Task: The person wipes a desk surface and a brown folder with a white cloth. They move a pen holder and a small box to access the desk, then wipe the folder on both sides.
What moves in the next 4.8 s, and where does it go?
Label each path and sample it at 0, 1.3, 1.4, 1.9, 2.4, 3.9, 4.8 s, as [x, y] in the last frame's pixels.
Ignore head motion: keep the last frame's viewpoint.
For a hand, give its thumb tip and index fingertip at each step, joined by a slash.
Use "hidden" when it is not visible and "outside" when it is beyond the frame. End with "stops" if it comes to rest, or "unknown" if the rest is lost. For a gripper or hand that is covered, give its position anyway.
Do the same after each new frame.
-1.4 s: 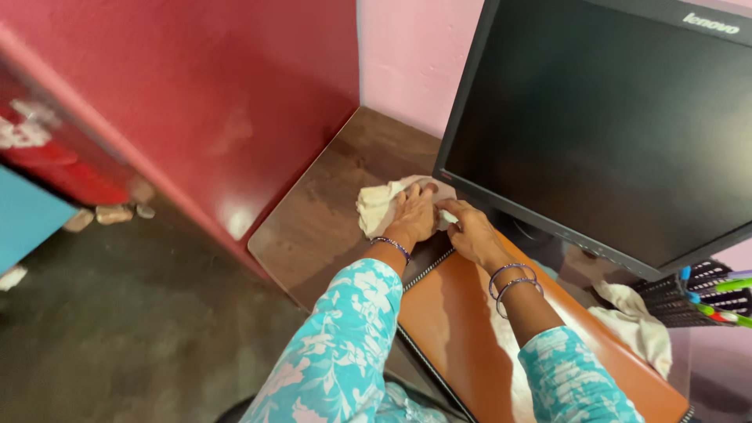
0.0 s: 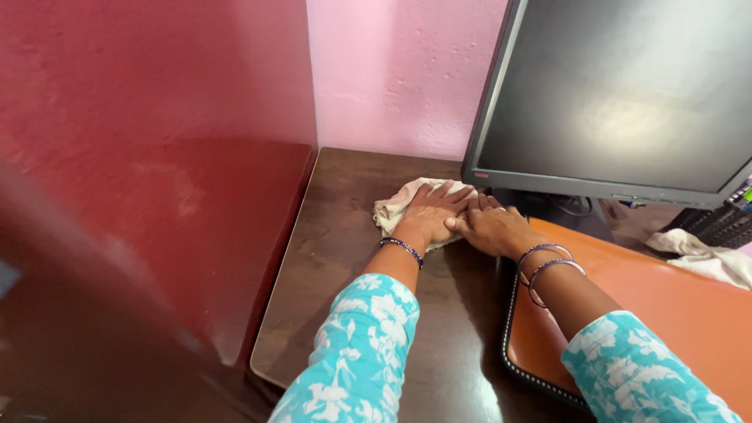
beige patterned cloth: [418, 211] [346, 185] [345, 192] [333, 246] [333, 254] [351, 201] [367, 254]
left hand: [466, 217]/[473, 196] [368, 162]/[346, 146] [368, 170]/[344, 155] [362, 220]/[333, 200] [365, 228]/[337, 208] [375, 179]/[350, 161] [402, 232]/[376, 209]
right hand: [452, 222]/[473, 205] [413, 217]/[432, 191] [414, 221]/[433, 195] [420, 229]/[441, 208] [421, 227]/[437, 208] [423, 184]/[438, 169] [436, 221]/[439, 218]

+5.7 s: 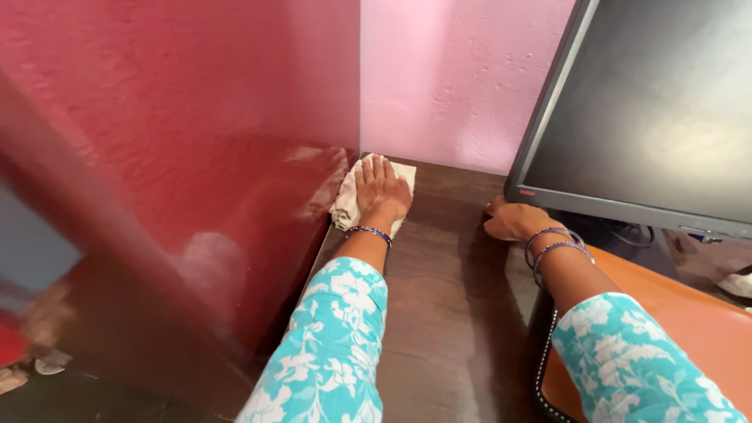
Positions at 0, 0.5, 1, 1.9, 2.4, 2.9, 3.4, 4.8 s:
beige patterned cloth: [370, 194] [449, 190] [461, 206] [442, 314] [440, 253] [432, 205] [377, 202] [443, 304]
left hand: [402, 178]/[383, 156] [483, 184]/[478, 165] [499, 206]/[503, 186] [497, 333]/[503, 303] [488, 257]/[494, 225] [464, 208]/[470, 182] [404, 182]/[385, 162] [494, 300]/[480, 260]
right hand: [493, 221]/[494, 206] [497, 229]/[493, 218] [505, 238]/[507, 222] [499, 278]/[500, 270] [487, 244]/[490, 232] [476, 222]/[483, 212] [483, 223]/[489, 205] [492, 274]/[496, 274]

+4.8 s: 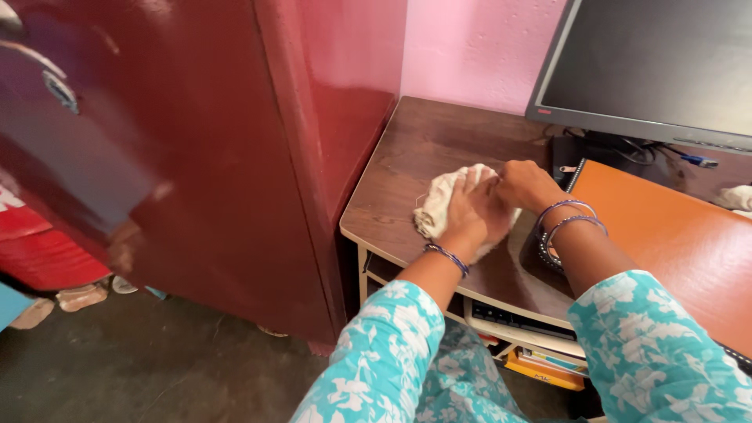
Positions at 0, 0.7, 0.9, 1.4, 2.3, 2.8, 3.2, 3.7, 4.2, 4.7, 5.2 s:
beige patterned cloth: [461, 209] [460, 198] [495, 179] [456, 198] [480, 143] [422, 123] [405, 151] [439, 185] [521, 200] [511, 193] [511, 193]
white cloth: [737, 200] [737, 200] [737, 200] [737, 200] [737, 200] [737, 200] [737, 200] [737, 200] [737, 200] [737, 200] [751, 223]
left hand: [503, 202]/[493, 172] [508, 187]/[502, 175] [501, 150]/[521, 158] [488, 188]/[476, 161] [505, 153]/[515, 118] [444, 109]/[435, 91] [426, 134]/[413, 115] [472, 173]/[457, 142] [547, 167]/[541, 167] [657, 171]/[663, 166] [691, 175]/[697, 176]
right hand: [503, 184]/[506, 186] [518, 181]/[532, 166] [522, 164]/[530, 169] [516, 174]/[519, 176] [499, 154]/[504, 156] [496, 162]/[499, 164] [496, 175]/[506, 164] [498, 179]/[497, 185] [587, 177]/[582, 179] [718, 200]/[729, 203] [713, 203]/[728, 219]

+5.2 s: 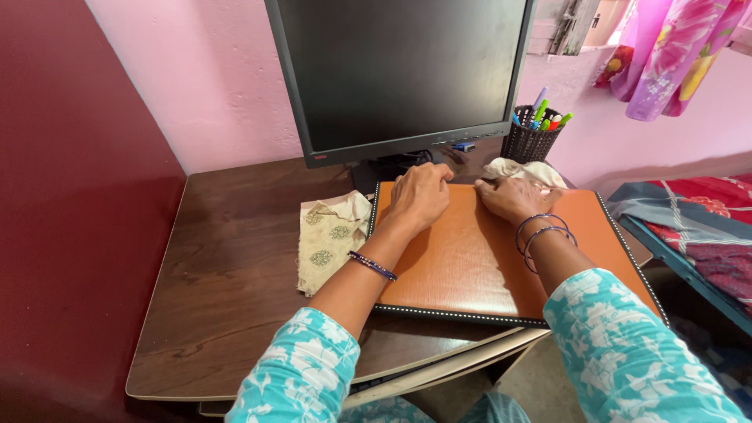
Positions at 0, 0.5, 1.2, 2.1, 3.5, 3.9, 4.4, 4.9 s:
white cloth: [526, 173] [482, 180] [485, 175] hidden [463, 189] [472, 190] [482, 168] [492, 145]
left hand: [441, 179]/[449, 175] [441, 170]/[440, 155] [434, 218]/[430, 198] [465, 166]/[465, 165] [468, 185]/[464, 184] [502, 156]/[495, 160] [520, 123]/[515, 125] [529, 83]/[525, 82]
right hand: [479, 184]/[499, 188] [501, 152]/[493, 147] [476, 202]/[479, 193] [475, 185]/[472, 181] [480, 207]/[482, 172] [498, 194]/[500, 159] [502, 186]/[508, 171] [519, 181]/[516, 169]

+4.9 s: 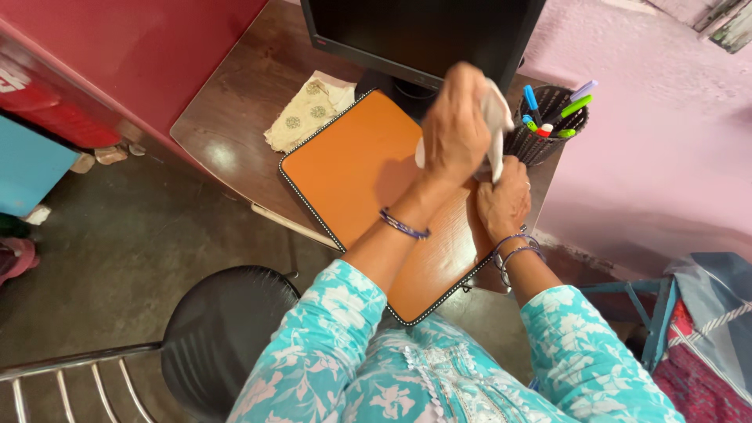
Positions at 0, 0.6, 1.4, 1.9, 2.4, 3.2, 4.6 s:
white cloth: [484, 127] [432, 171] [381, 180] [382, 198] [383, 194] [373, 158] [344, 202]
left hand: [481, 86]/[480, 83] [431, 172]/[420, 171] [401, 176]/[388, 142] [409, 197]/[398, 163] [410, 186]/[398, 150] [391, 139]/[371, 114] [368, 185]/[338, 163]
right hand: [489, 179]/[499, 166] [444, 184]/[450, 166] [449, 180]/[449, 159] [450, 184]/[451, 164] [417, 163]/[419, 139] [420, 168]/[420, 142] [419, 174]/[417, 146]

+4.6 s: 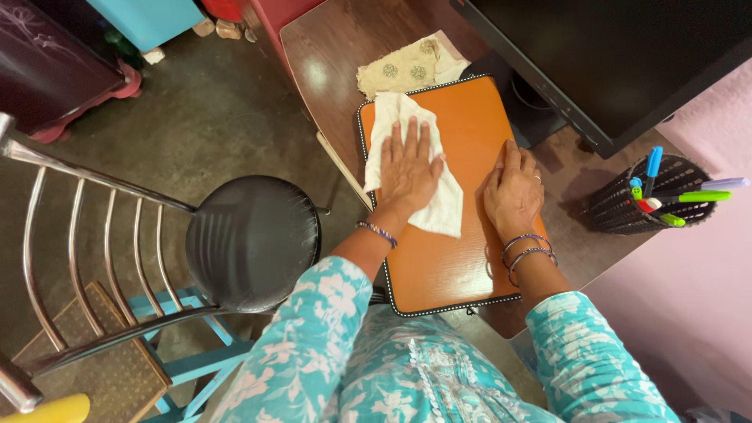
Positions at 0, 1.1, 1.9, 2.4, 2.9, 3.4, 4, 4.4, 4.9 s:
white cloth: [411, 162] [425, 143] [427, 169] [483, 198] [444, 227] [482, 234] [494, 222] [490, 202] [472, 194]
orange-brown zippered folder: [450, 197] [444, 188] [455, 193] [467, 196] [472, 198] [468, 198] stops
left hand: [441, 157]/[424, 122] [455, 136]/[449, 101] [458, 169]/[447, 130] [517, 198]/[508, 156] [482, 226]/[466, 184] [511, 239]/[502, 200] [458, 198]/[464, 159] [513, 213]/[513, 174] [507, 204]/[500, 167]
right hand: [497, 170]/[511, 142] [504, 163]/[527, 144] [524, 162]/[520, 158] [545, 152]/[518, 160] [543, 159]/[523, 160] [539, 158]/[524, 159] [540, 159]/[517, 161] [544, 158]/[525, 161] [548, 156]/[519, 160]

